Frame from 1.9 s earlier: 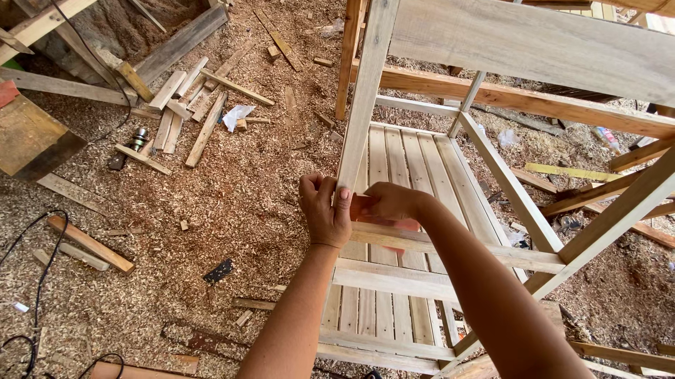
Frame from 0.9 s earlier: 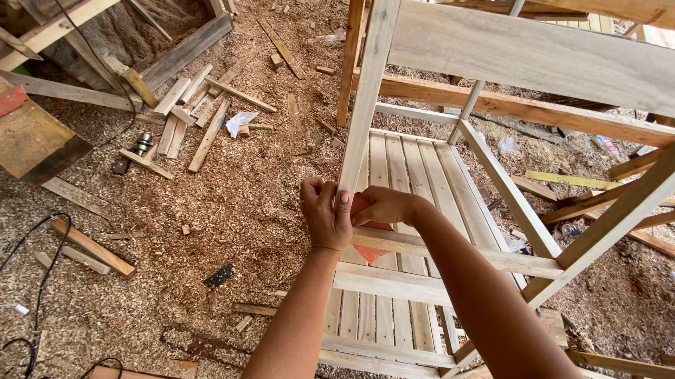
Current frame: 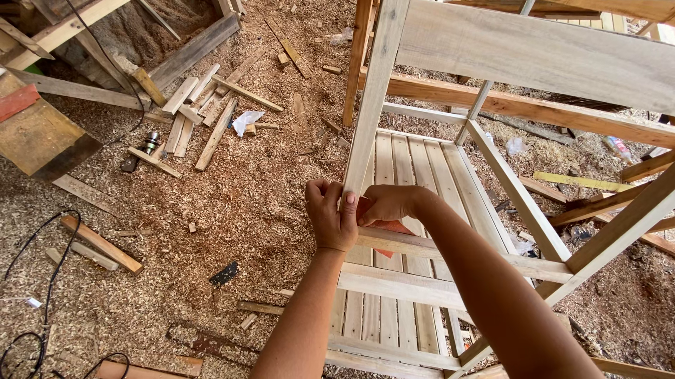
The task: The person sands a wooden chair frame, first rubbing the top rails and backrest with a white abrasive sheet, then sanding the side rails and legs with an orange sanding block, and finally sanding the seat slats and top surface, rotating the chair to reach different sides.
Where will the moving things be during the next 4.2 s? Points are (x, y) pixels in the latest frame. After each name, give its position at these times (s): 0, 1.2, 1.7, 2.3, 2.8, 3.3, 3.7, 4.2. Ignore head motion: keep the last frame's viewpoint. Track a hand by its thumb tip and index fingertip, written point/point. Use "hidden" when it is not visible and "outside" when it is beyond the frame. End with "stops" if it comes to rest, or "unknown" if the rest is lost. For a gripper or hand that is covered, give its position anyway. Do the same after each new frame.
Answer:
orange sandpaper sheet with white backing: (385, 227) (401, 211) hidden hidden (429, 239) (426, 243) (427, 246) (424, 252)
left hand: (353, 187)/(348, 192) (358, 187)/(352, 192) (362, 188)/(357, 193) (365, 194)/(361, 196) (361, 196)/(359, 201) (359, 199)/(357, 204) (359, 200)/(355, 205) (354, 200)/(353, 201)
right hand: (361, 225)/(371, 227) (386, 215)/(393, 221) (375, 230)/(373, 230) (374, 235)/(370, 234) (370, 234)/(369, 232) (375, 237)/(373, 243) (372, 241)/(372, 240) (391, 261)/(386, 244)

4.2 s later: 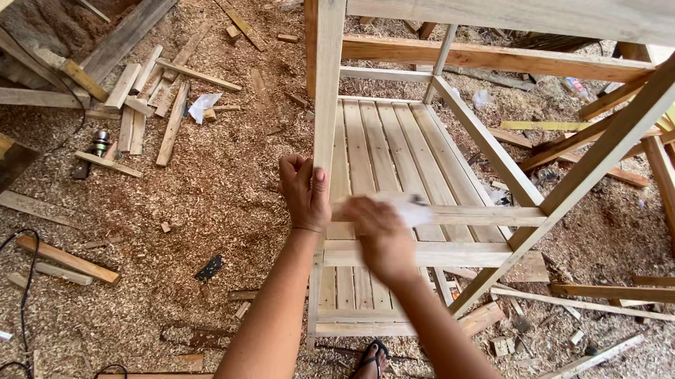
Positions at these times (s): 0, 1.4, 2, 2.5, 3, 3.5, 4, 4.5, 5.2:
orange sandpaper sheet with white backing: (399, 212) (497, 203) (360, 210) (384, 218) (447, 252) (450, 238) (495, 244) (456, 254) (485, 269)
left hand: (321, 170)/(321, 171) (320, 174)/(322, 178) (324, 180)/(327, 181) (334, 183)/(334, 173) (347, 188)/(327, 163) (445, 218)/(444, 198) (444, 222)/(420, 223) (434, 239)/(432, 239) (462, 259)/(451, 246)
right hand: (368, 226)/(360, 209) (498, 227)/(503, 202) (372, 228)/(362, 215) (401, 247)/(405, 225) (456, 259)/(452, 251) (473, 245)/(460, 241) (530, 248)/(503, 233) (488, 252)/(490, 259) (511, 277)/(494, 261)

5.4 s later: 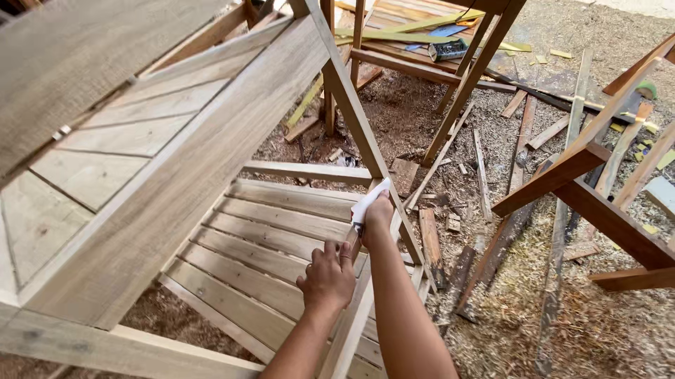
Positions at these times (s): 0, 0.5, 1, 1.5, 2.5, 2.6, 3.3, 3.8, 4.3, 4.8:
orange sandpaper sheet with white backing: (369, 202) (353, 207) (345, 208) (344, 207) (333, 235) (334, 236) (337, 229) (345, 226) (344, 230) (380, 163)
left hand: (346, 245)/(336, 252) (333, 245)/(332, 264) (334, 242)/(324, 267) (326, 242)/(314, 260) (322, 245)/(306, 254) (322, 244)/(307, 251) (321, 244)/(304, 252) (320, 245)/(301, 248) (316, 238)/(296, 241) (320, 234)/(302, 238)
right hand: (389, 182)/(365, 188) (380, 176)/(357, 188) (371, 179)/(350, 191) (362, 190)/(344, 198) (350, 218)/(327, 213) (345, 220)/(320, 224) (359, 190)/(334, 196) (357, 194)/(333, 205) (356, 191)/(345, 211) (380, 162)/(386, 154)

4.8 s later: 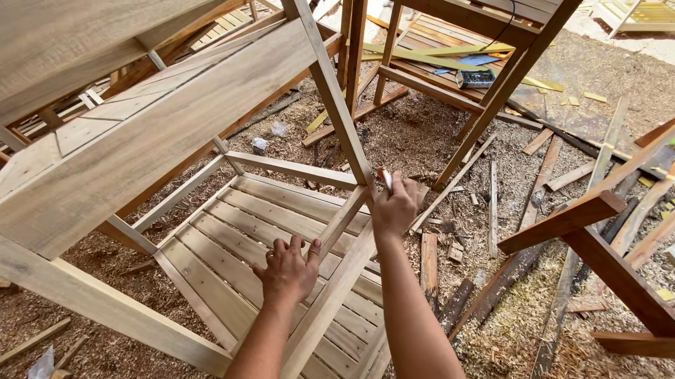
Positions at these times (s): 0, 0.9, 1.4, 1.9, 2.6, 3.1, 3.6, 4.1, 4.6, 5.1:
orange sandpaper sheet with white backing: (387, 181) (364, 208) (373, 185) (366, 200) (360, 203) (346, 217) (370, 189) (341, 209) (360, 189) (349, 204)
right hand: (387, 181)/(394, 174) (355, 199)/(366, 187) (359, 201)/(368, 192) (357, 205)/(366, 193) (348, 214)/(359, 200) (343, 221)/(352, 207) (354, 194)/(366, 183) (339, 209)/(351, 195) (350, 205)/(360, 196) (345, 204)/(358, 192)

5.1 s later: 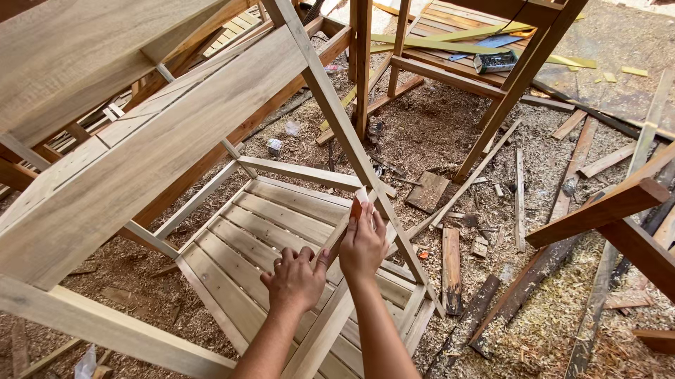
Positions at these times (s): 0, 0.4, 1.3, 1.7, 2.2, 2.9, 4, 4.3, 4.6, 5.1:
orange sandpaper sheet with white backing: (361, 204) (369, 204) (357, 233) (372, 193) (333, 287) (376, 237) (326, 274) (326, 291) (344, 252) (352, 241)
left hand: (324, 250)/(310, 253) (319, 248)/(307, 249) (334, 258)/(321, 250) (340, 267)/(324, 250) (303, 300)/(297, 301) (296, 314)/(299, 314) (295, 312)/(297, 294) (284, 307)/(288, 286) (294, 296)/(292, 277) (305, 316)/(294, 317)
right hand: (357, 204)/(370, 191) (339, 222)/(340, 216) (353, 224)/(349, 218) (374, 193)/(373, 181) (320, 295)/(307, 291) (352, 250)/(346, 241) (338, 271)/(359, 258) (350, 268)/(363, 254) (372, 222)/(370, 219) (367, 234)/(360, 227)

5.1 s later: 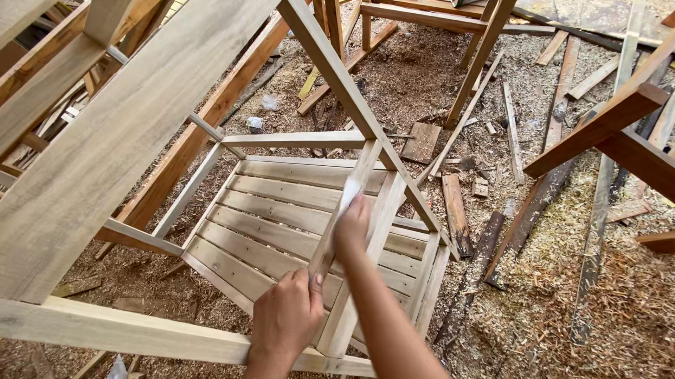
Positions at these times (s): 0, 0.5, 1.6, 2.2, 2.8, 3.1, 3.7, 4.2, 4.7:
orange sandpaper sheet with white backing: (349, 197) (349, 211) (323, 271) (334, 228) (380, 235) (398, 187) (401, 174) (392, 187) (364, 262)
left hand: (316, 278)/(305, 282) (317, 279)/(310, 289) (299, 264)/(305, 278) (305, 268)/(302, 259) (354, 232)/(328, 215) (334, 244)/(322, 227) (323, 254)/(313, 236) stops
right hand: (362, 186)/(354, 182) (368, 175)/(360, 178) (327, 268)/(330, 257) (347, 213)/(346, 212) (374, 236)/(392, 218) (389, 183)/(398, 171) (399, 164)/(405, 153) (385, 183)/(393, 164) (358, 277)/(367, 248)

